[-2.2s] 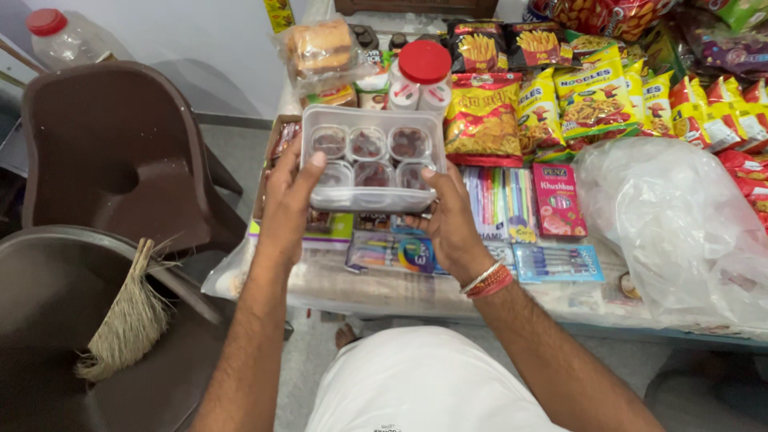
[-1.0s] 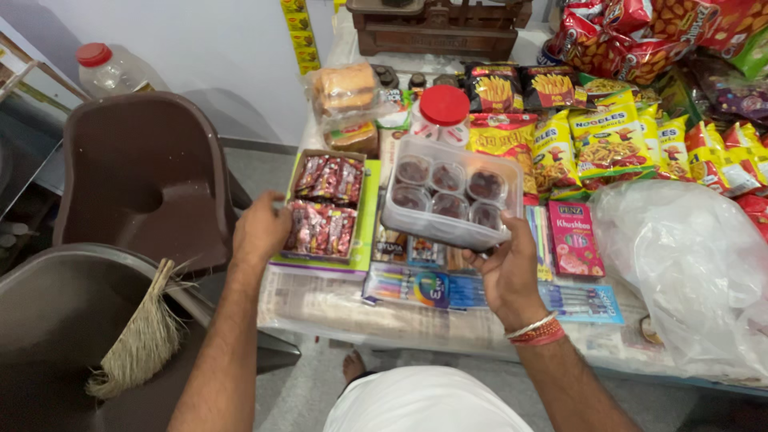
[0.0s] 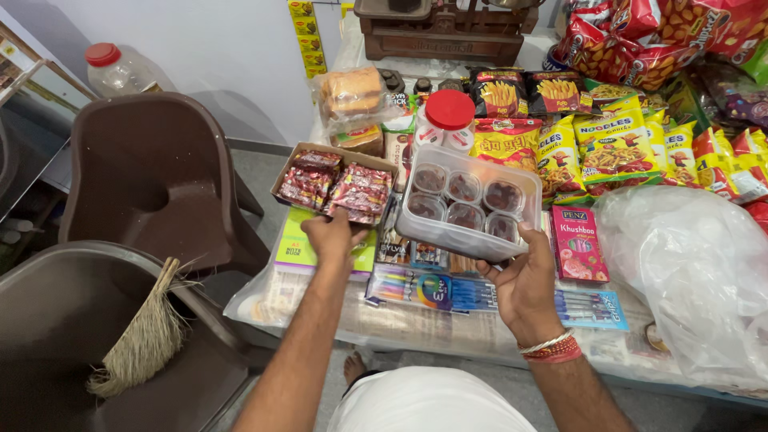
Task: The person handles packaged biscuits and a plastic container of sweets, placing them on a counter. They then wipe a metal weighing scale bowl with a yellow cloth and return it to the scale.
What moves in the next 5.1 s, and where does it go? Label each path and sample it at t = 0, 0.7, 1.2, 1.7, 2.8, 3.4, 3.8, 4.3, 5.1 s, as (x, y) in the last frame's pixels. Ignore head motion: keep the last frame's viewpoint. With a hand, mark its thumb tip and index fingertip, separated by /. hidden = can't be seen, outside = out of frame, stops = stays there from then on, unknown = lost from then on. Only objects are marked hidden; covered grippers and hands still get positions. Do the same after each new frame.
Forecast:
clear plastic container of sweet cups: (468, 203) (433, 210) (342, 227) (324, 231) (320, 228) (325, 227) (325, 229) (324, 228) (316, 226)
cardboard box of red snack packets: (335, 184) (348, 173) stops
left hand: (343, 208)/(334, 214) (308, 199)/(296, 199) (274, 203)/(304, 219) (274, 206)/(292, 219) (260, 183)/(298, 178) (273, 190)/(294, 181) (277, 192)/(294, 182) (275, 191)/(297, 182) (247, 185)/(286, 179)
right hand: (526, 225)/(507, 219) (489, 229)/(476, 221) (387, 241)/(389, 223) (362, 246)/(367, 224) (377, 203)/(378, 198) (387, 203)/(398, 196) (388, 204)/(396, 197) (388, 206)/(400, 200) (372, 212)/(393, 199)

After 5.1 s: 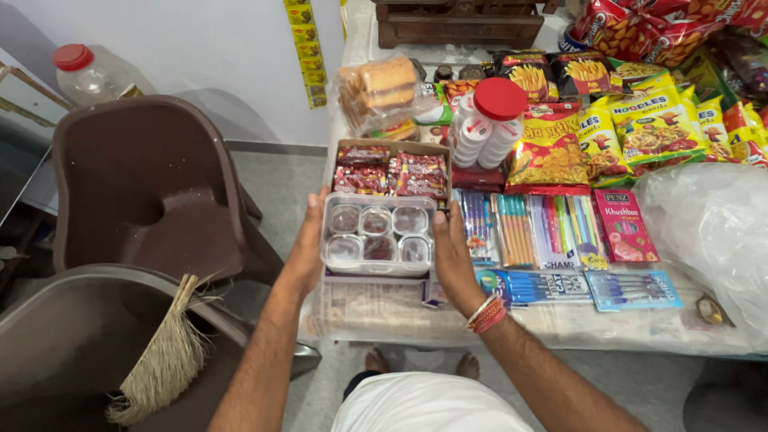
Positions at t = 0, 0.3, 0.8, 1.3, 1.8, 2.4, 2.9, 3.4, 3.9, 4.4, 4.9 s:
left hand: (309, 197)/(335, 185) (317, 199)/(333, 189) (331, 200)/(320, 181) (459, 213)/(434, 168) (581, 223)/(562, 183) (725, 229)/(700, 186) (723, 242)/(699, 194) (648, 271)/(625, 229) outside outside outside
right hand: (440, 216)/(450, 199) (442, 216)/(451, 198) (457, 225)/(466, 208) (513, 226)/(523, 198) (618, 230)/(618, 203) (718, 238)/(716, 200) (719, 244)/(722, 204) (637, 285)/(637, 231) outside outside outside

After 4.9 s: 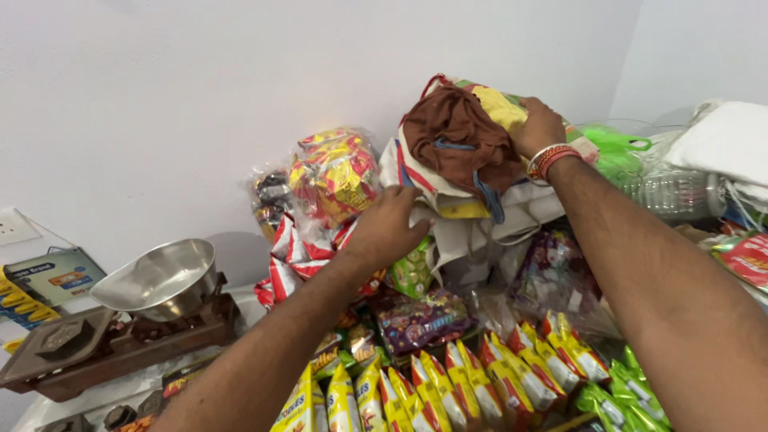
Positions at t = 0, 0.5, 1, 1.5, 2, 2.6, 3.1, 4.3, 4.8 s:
yellow cloth: (499, 108) (518, 82) (608, 71) (293, 175) (67, 314) (17, 285) outside outside outside
steel weighing scale bowl: (160, 278) (160, 278) (160, 278) (160, 278) (160, 278) (120, 274) (23, 317) (34, 388) (70, 391)
left hand: (429, 225)/(419, 194) (464, 205)/(462, 161) (477, 188)/(468, 161) (332, 149)/(357, 145) (69, 258)/(64, 219) (134, 299)/(117, 297) (5, 379)/outside outside outside
right hand: (515, 124)/(523, 104) (546, 63)/(539, 47) (627, 23)/(610, 17) (414, 91)/(394, 116) (127, 253)/(137, 226) (83, 243)/(74, 219) (50, 391)/(44, 353) outside outside

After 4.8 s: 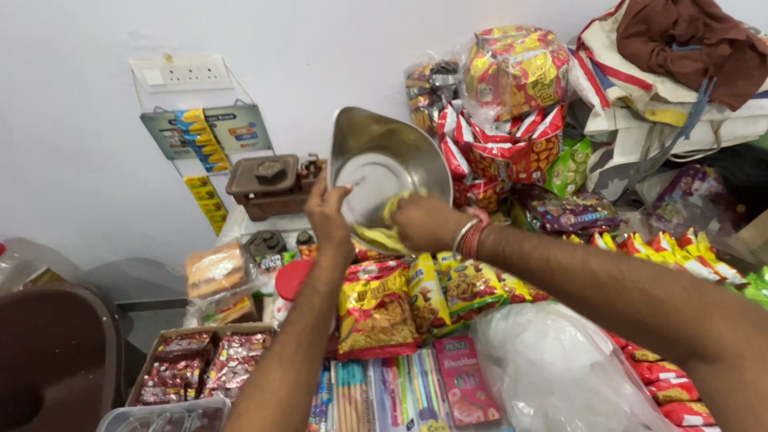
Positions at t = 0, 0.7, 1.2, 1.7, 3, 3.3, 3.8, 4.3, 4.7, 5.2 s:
yellow cloth: (386, 226) (403, 237) (428, 242) (444, 207) (390, 241) (391, 241) (387, 228) (400, 239) (436, 133) (472, 148)
steel weighing scale bowl: (386, 175) (419, 189) (421, 194) (411, 202) (411, 196) (407, 196) (429, 196) (413, 197) (395, 203) (398, 195)
left hand: (346, 186)/(341, 162) (386, 205)/(369, 183) (392, 189)/(378, 171) (376, 197)/(372, 167) (361, 183)/(363, 167) (352, 182)/(361, 169) (370, 183)/(384, 175) (357, 180)/(365, 169) (342, 197)/(353, 191) (349, 196)/(371, 194)
right hand: (407, 232)/(405, 228) (403, 239)/(397, 233) (440, 257)/(418, 246) (468, 237)/(456, 231) (404, 239)/(407, 221) (404, 248)/(386, 234) (386, 229)/(388, 200) (413, 239)/(410, 227) (445, 163)/(443, 132) (509, 100)/(502, 93)

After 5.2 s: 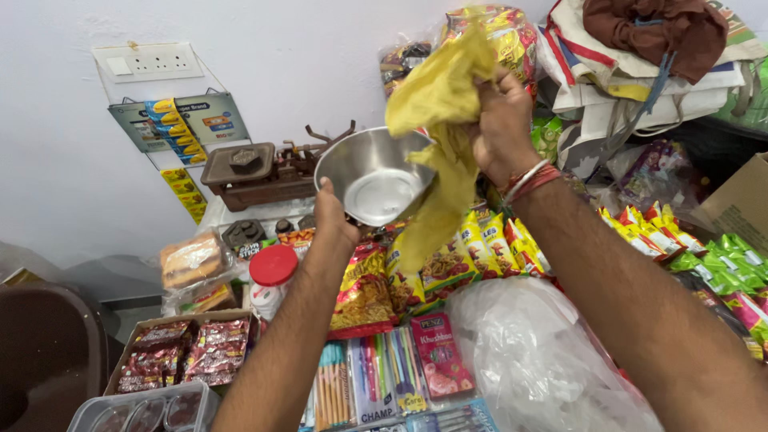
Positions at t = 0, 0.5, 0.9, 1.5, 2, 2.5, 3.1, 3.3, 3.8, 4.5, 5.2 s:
yellow cloth: (444, 126) (423, 144) (450, 121) (436, 208) (425, 201) (454, 207) (455, 195) (424, 193) (423, 197) (361, 225) (364, 228)
steel weighing scale bowl: (376, 178) (377, 138) (392, 126) (408, 132) (397, 118) (403, 97) (392, 108) (375, 111) (374, 135) (354, 137) (340, 123)
left hand: (326, 179)/(349, 177) (370, 181)/(387, 168) (368, 181)/(380, 170) (368, 159)/(351, 142) (419, 166)/(407, 160) (397, 178)/(419, 150) (409, 165)/(419, 137) (420, 139)/(418, 116) (399, 183)/(411, 158) (339, 184)/(347, 166) (333, 190)/(343, 168)
right hand: (478, 75)/(471, 69) (435, 159)/(444, 129) (467, 61)/(468, 50) (462, 127)/(473, 102) (449, 111)/(464, 89) (492, 69)/(462, 56) (465, 67)/(446, 63) (438, 96)/(440, 74) (429, 124)/(430, 110) (399, 136)/(375, 120) (415, 139)/(363, 138)

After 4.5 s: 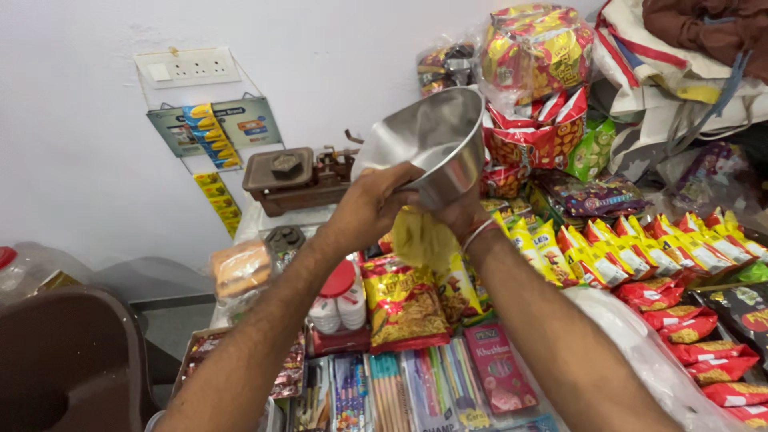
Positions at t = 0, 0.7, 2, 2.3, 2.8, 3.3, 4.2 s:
yellow cloth: (422, 235) (420, 237) (419, 193) (406, 191) (414, 203) (408, 195) (423, 233)
steel weighing scale bowl: (422, 146) (404, 132) (380, 161) (375, 155) (386, 140) (376, 141) (368, 160)
left hand: (412, 196)/(421, 177) (401, 201)/(414, 179) (376, 185)/(371, 165) (373, 178)/(367, 159) (386, 179)/(372, 161) (386, 189)/(366, 177) (413, 204)/(419, 164)
right hand: (466, 145)/(437, 128) (476, 146)/(419, 146) (413, 129)/(425, 108) (404, 147)/(413, 129) (439, 97)/(430, 90) (442, 95)/(427, 89) (428, 142)/(425, 137)

